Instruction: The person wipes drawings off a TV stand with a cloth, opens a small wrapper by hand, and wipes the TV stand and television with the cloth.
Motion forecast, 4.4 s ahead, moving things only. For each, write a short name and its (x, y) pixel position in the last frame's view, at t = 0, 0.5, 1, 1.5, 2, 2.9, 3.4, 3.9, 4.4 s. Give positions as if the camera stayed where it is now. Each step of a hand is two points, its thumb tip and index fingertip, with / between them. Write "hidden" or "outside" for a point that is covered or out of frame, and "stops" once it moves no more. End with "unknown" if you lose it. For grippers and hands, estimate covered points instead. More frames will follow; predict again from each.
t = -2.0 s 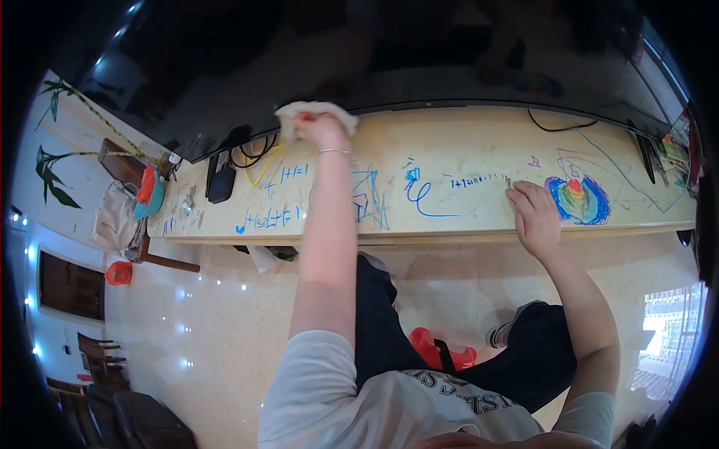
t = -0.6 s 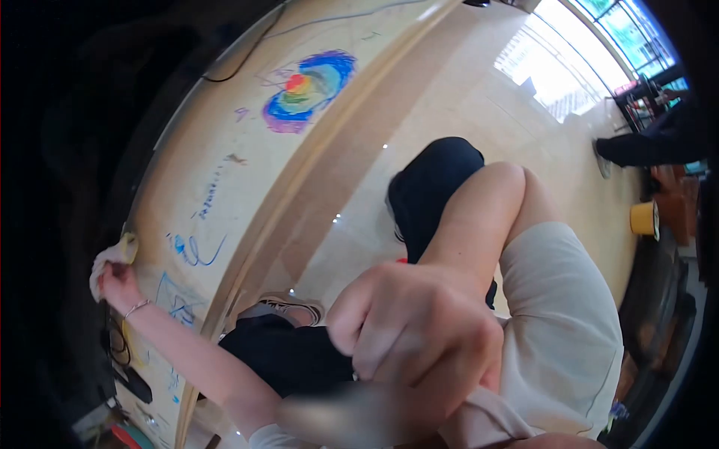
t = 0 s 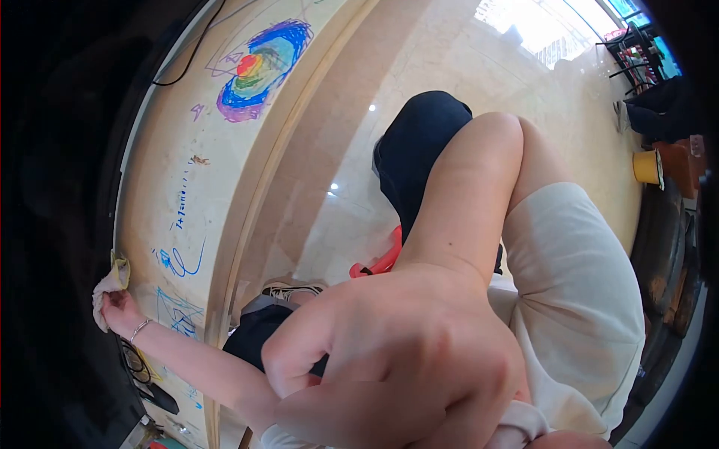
white cloth with yellow trim: (110, 284) (110, 287) (162, 253) (180, 155) (156, 218) (214, 143) (152, 291) hidden hidden
left hand: (103, 292)/(102, 288) (106, 293)/(105, 291) (154, 281)/(148, 260) (203, 176)/(185, 152) (179, 249)/(154, 234) (252, 175)/(216, 137) (143, 277)/(128, 274) unknown
right hand: outside/(402, 447) outside/(432, 428) (288, 272)/(280, 253) (284, 267)/(279, 254) (276, 271)/(270, 257) (302, 245)/(294, 232) (296, 250)/(290, 232) (275, 199)/(279, 177) (329, 151)/(332, 131)

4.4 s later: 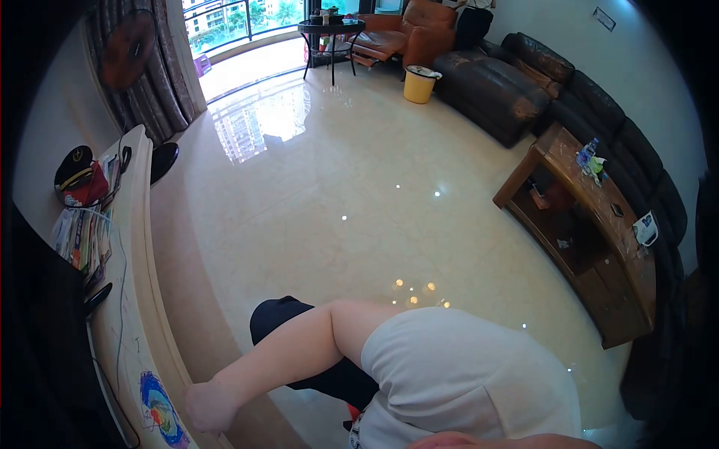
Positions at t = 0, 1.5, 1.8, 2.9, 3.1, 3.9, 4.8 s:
right hand: (221, 436)/(213, 423) (253, 446)/(242, 433) (259, 441)/(249, 428) unknown

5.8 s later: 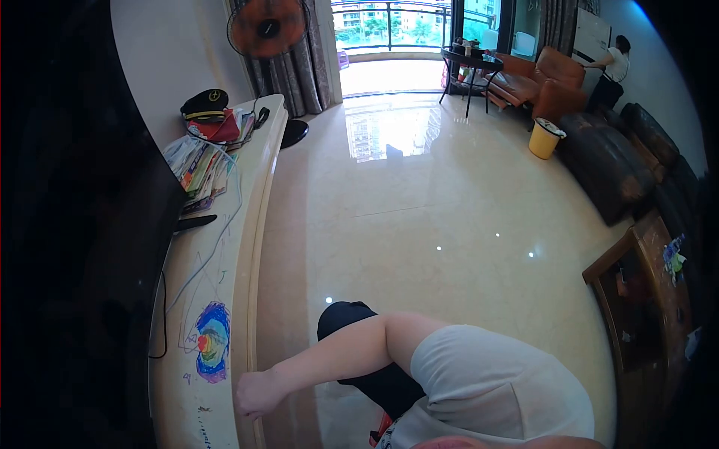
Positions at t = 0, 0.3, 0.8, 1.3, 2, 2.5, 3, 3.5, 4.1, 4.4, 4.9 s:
white cloth with yellow trim: hidden hidden hidden hidden (179, 437) (196, 448) (202, 438) (208, 401) (211, 348) (216, 442) (207, 331)
left hand: (203, 441)/(188, 437) (200, 432)/(185, 428) (197, 426)/(183, 421) (195, 429)/(183, 424) (183, 437)/(171, 430) outside (255, 435)/(212, 412) outside outside/(305, 446) outside/(308, 447) (323, 442)/(309, 421)
right hand: (258, 419)/(255, 410) (258, 416)/(257, 405) (259, 416)/(258, 406) (262, 418)/(258, 407) (265, 418)/(260, 407) (272, 420)/(267, 411) (214, 438)/(188, 420) (208, 419)/(185, 391) (194, 363)/(184, 335) outside (197, 346)/(189, 316)

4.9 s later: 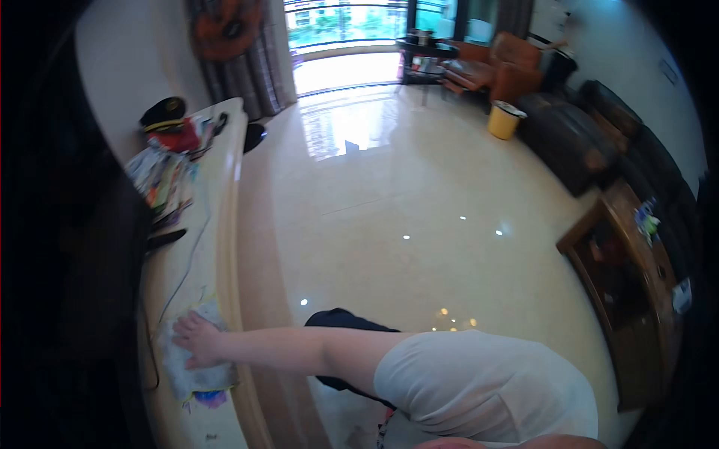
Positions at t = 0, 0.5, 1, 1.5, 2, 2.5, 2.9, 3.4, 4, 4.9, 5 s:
white cloth with yellow trim: (197, 355) (221, 422) (192, 366) (211, 428) outside (163, 384) (181, 283) (205, 363) (197, 356) outside outside
left hand: (338, 447)/(318, 428) (331, 444)/(314, 424) outside outside outside outside outside outside outside outside outside
right hand: (190, 372)/(175, 341) outside/(208, 444) (184, 373)/(169, 349) outside/(185, 431) outside (144, 382)/(132, 366) (169, 287)/(174, 258) (197, 378)/(182, 352) (195, 362)/(179, 340) outside outside

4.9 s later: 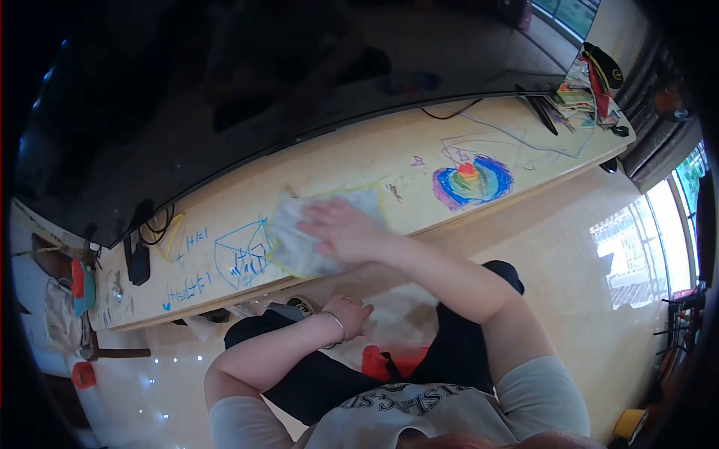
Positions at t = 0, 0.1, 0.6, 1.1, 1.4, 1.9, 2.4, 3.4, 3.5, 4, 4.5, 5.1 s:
white cloth with yellow trim: (324, 230) (354, 209) (476, 157) (322, 224) (403, 167) (452, 154) (329, 220) (413, 160) (361, 200) (400, 169) (490, 143) (317, 225)
left hand: (361, 335)/(368, 309) (363, 333)/(371, 308) (360, 336)/(363, 313) (377, 324)/(378, 307) (369, 317)/(369, 301) (373, 334)/(372, 321) (388, 325)/(389, 312) (385, 326)/(386, 315) (387, 325)/(387, 314) (393, 325)/(390, 313) (385, 329)/(388, 318) (386, 327)/(386, 316)
right hand: (319, 249)/(303, 224) (354, 211)/(344, 185) (468, 154)/(478, 135) (319, 234)/(304, 206) (401, 159)/(395, 139) (437, 134)/(442, 116) (329, 218)/(315, 191) (400, 150)/(397, 130) (351, 191)/(341, 167) (400, 158)/(392, 138) (492, 132)/(499, 119) (319, 230)/(301, 208)

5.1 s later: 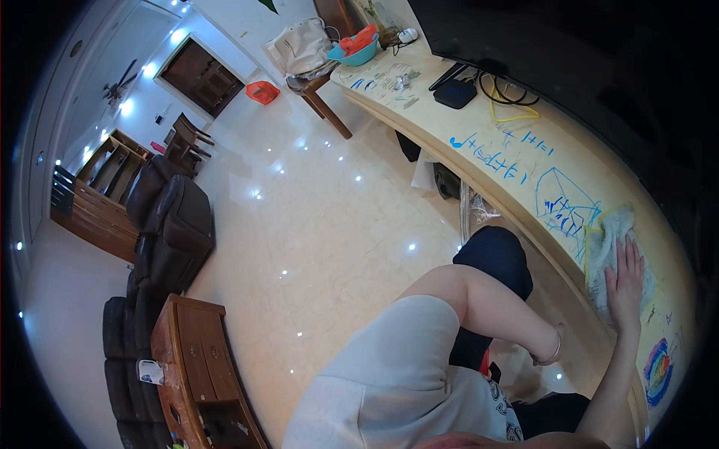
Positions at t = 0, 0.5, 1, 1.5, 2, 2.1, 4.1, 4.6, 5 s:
white cloth with yellow trim: (618, 266) hidden (667, 327) (645, 293) hidden hidden hidden (657, 362) (637, 305)

